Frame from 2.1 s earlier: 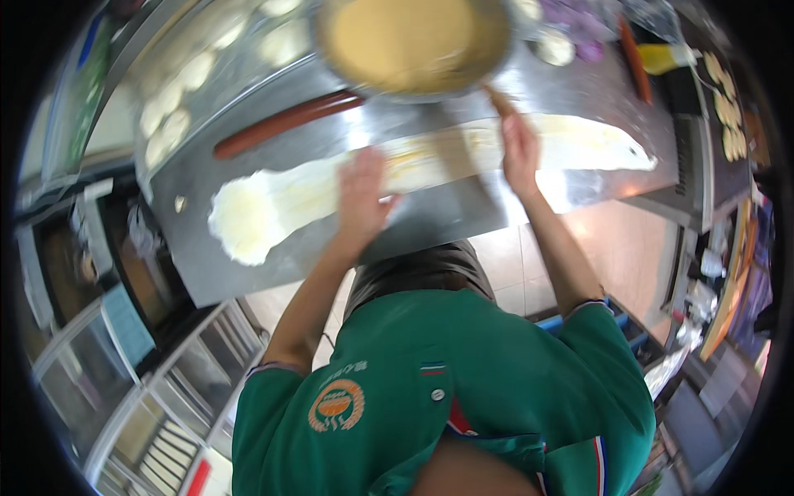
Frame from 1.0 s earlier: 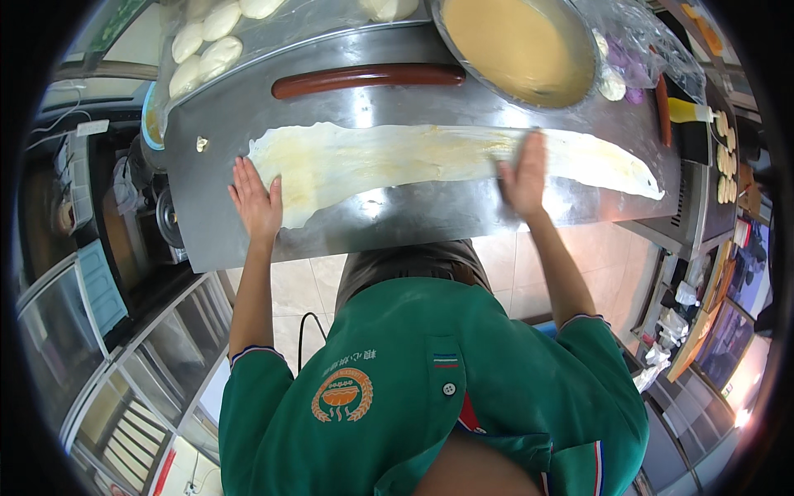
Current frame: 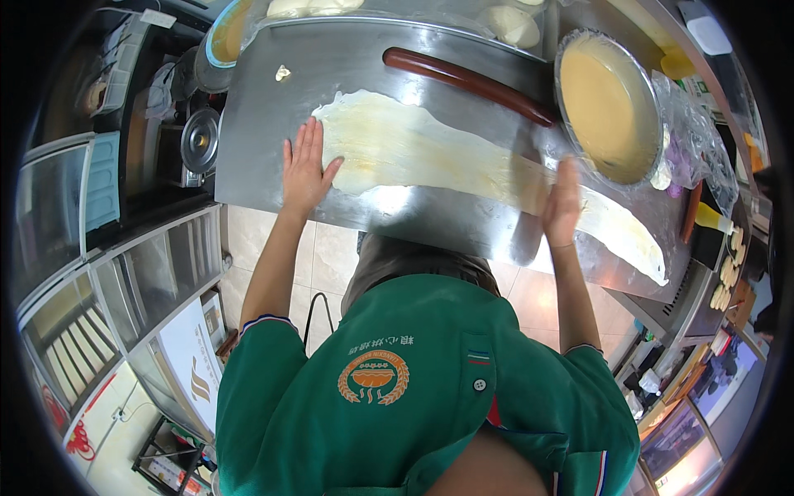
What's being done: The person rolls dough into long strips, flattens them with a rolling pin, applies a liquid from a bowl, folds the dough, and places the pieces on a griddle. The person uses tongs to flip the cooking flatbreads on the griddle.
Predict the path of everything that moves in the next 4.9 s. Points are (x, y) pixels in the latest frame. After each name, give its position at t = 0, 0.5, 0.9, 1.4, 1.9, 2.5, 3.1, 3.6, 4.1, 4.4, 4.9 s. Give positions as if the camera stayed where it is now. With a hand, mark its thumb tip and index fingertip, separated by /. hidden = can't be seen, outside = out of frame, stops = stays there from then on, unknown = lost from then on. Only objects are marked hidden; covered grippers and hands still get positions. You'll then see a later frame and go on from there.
pale dough piece coated with oil paste: (465, 161) (473, 166) (534, 188) (568, 205) (566, 201) (558, 198) stops
left hand: (339, 157)/(317, 121) (348, 144)/(322, 114) (361, 131)/(340, 98) (407, 150)/(387, 115) (451, 160)/(440, 123) (486, 177)/(479, 137) (549, 213)/(564, 178) (558, 229)/(576, 196) (529, 221)/(540, 183) (522, 214)/(529, 179) (527, 201)/(525, 197)
right hand: (547, 182)/(561, 156) (358, 203)/(349, 159) (561, 215)/(594, 192) (620, 234)/(643, 231) (514, 231)/(534, 187) (631, 253)/(654, 248) (653, 270)/(659, 267) (646, 268)/(653, 262) (649, 269)/(654, 264) (651, 267)/(657, 261) (646, 273)/(651, 268)

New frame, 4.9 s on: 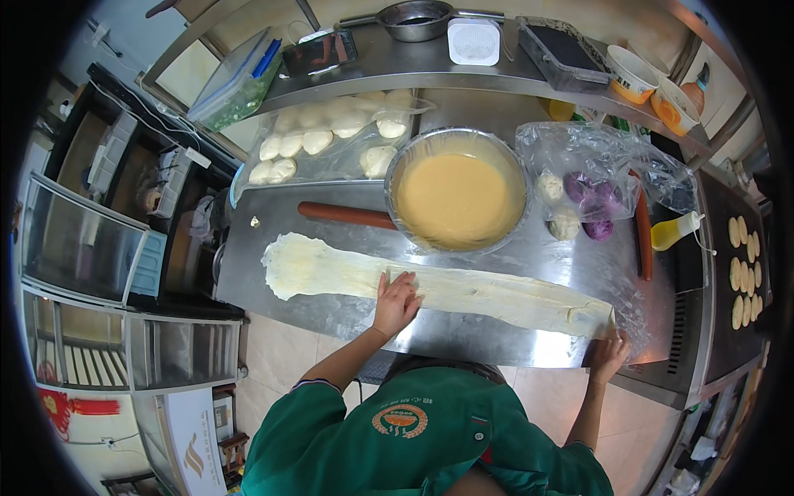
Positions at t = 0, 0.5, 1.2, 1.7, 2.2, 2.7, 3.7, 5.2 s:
pale dough piece coated with oil paste: (449, 290) (446, 294) (437, 299) (429, 288) (422, 285) (422, 285) (396, 282) (335, 273)
left hand: (417, 298)/(413, 295) (287, 99)/(309, 130) (261, 108)/(288, 121) (317, 274)/(299, 262) (321, 273)/(299, 261) (321, 272)/(299, 261) (326, 276)/(304, 263) (278, 276)/(265, 257)
right hand: (611, 339)/(616, 331) (607, 348)/(609, 333) (591, 341)/(600, 325) (605, 323)/(612, 313) (564, 329)/(565, 310) (579, 320)/(588, 302) (535, 311)/(557, 290) (393, 303)/(404, 279)

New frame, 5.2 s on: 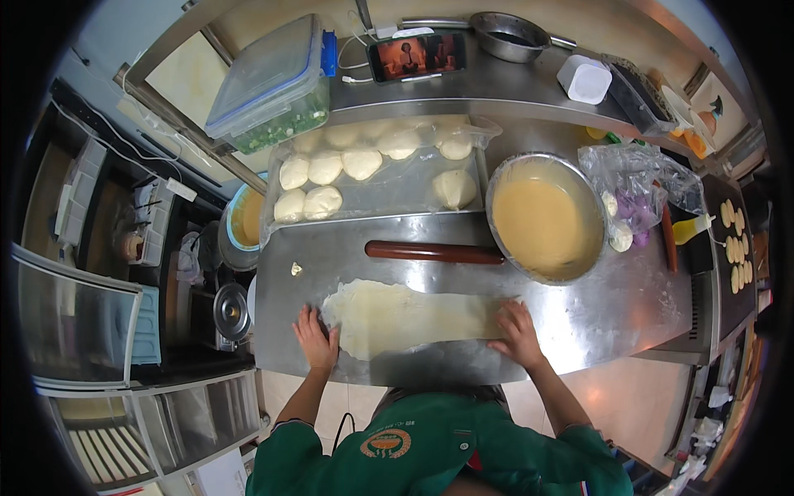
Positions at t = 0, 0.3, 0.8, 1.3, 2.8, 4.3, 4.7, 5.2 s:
pale dough piece coated with oil paste: (419, 317) (415, 318) (396, 318) (393, 318) (378, 312) (342, 318) (325, 320) (332, 344)
left hand: (335, 329)/(314, 310) (335, 328)/(313, 309) (338, 329)/(316, 310) (377, 321)/(373, 286) (372, 337)/(358, 294) (352, 339)/(339, 305) (329, 327)/(320, 294) (325, 361)/(333, 338)
right hand: (492, 337)/(503, 312) (491, 314)/(499, 309) (448, 337)/(451, 321) (419, 332)/(429, 308) (389, 318)/(389, 297) (338, 332)/(332, 309) (335, 328)/(325, 306) (395, 323)/(394, 313)

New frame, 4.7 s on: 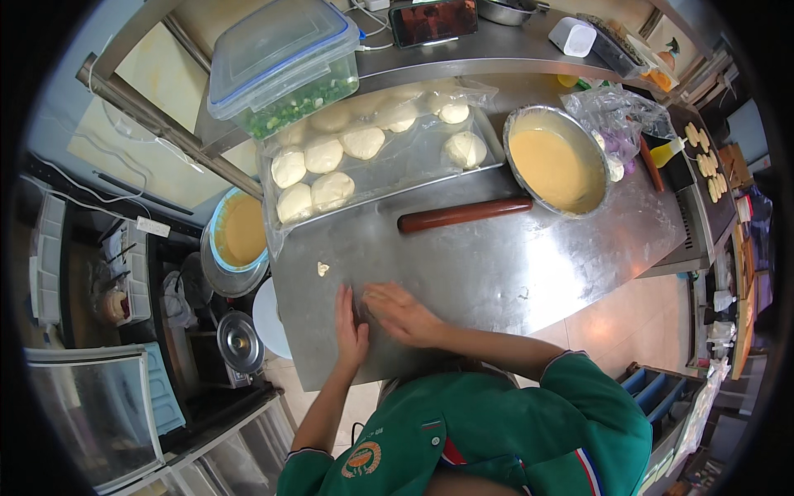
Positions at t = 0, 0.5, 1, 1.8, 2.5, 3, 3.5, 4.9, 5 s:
pale dough piece coated with oil paste: (376, 312) (382, 338) (422, 281) (420, 285) (439, 285) (441, 282) (440, 284) (500, 283) (494, 282)
left hand: (379, 320)/(357, 289) (378, 358)/(382, 331) (405, 298)/(408, 272) (408, 287)/(410, 285) (443, 298)/(434, 293) (445, 286)/(436, 268) (431, 279)/(428, 263) (517, 285)/(486, 251) (455, 271)/(454, 248)
right hand: (388, 319)/(373, 298) (445, 294)/(441, 285) (458, 277)/(449, 261) (435, 288)/(432, 284) (445, 302)/(448, 299) (448, 292)/(446, 285) (449, 286)/(447, 281) (495, 259)/(476, 266) (476, 289)/(468, 273)

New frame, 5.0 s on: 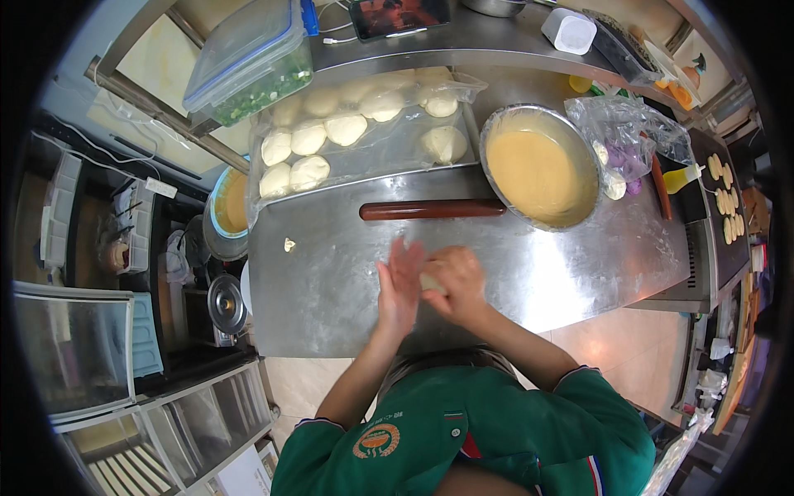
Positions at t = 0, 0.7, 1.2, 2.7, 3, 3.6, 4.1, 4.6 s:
pale dough piece coated with oil paste: (433, 283) (413, 285) (425, 253) (608, 256) (604, 257) (511, 292) (485, 285) (475, 285)
left hand: (394, 265)/(406, 242) (367, 260)/(400, 243) (417, 277)/(425, 256) (564, 279)/(573, 261) (582, 264)/(589, 250) (417, 176)/(415, 160) (374, 133)/(370, 120) (452, 161)/(451, 138)
right hand: (411, 287)/(409, 269) (400, 293)/(401, 271) (434, 282)/(433, 256) (599, 254)/(610, 243) (597, 256)/(603, 247) (505, 282)/(499, 285) (472, 282)/(474, 275) (468, 294)/(469, 272)

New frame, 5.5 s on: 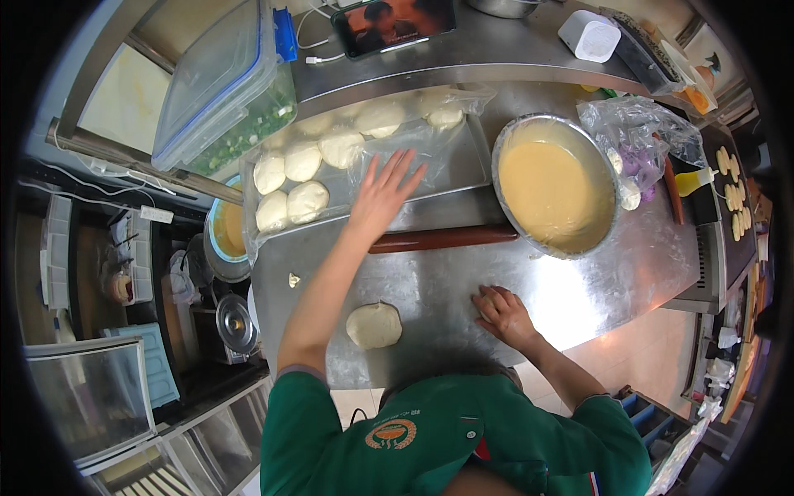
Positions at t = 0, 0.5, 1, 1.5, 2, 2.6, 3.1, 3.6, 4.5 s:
pale dough piece coated with oil paste: (490, 310) (492, 306) (477, 229) (458, 165) stops
white dough portion: (373, 325) (373, 325) (373, 325) (369, 325) (368, 303) (426, 290) (482, 310) (482, 302) (482, 317)
steel bowl of yellow paste: (556, 186) (556, 186) (556, 186) (556, 186) (555, 172) (554, 164) stops
left hand: (389, 196)/(414, 171) (487, 166)/(483, 169) (485, 190)/(487, 173) (411, 356)/(404, 313) (385, 294)/(372, 283) (431, 304)/(414, 283) (457, 324)/(457, 297) (465, 315)/(465, 282) (460, 340)/(457, 310)
right hand: (482, 322)/(477, 298) (479, 322)/(476, 299) (468, 234)/(473, 215) (439, 275)/(439, 238) (543, 236)/(545, 219) (484, 287)/(493, 251) (502, 316)/(495, 293) (487, 305)/(489, 272) (499, 334)/(500, 299)

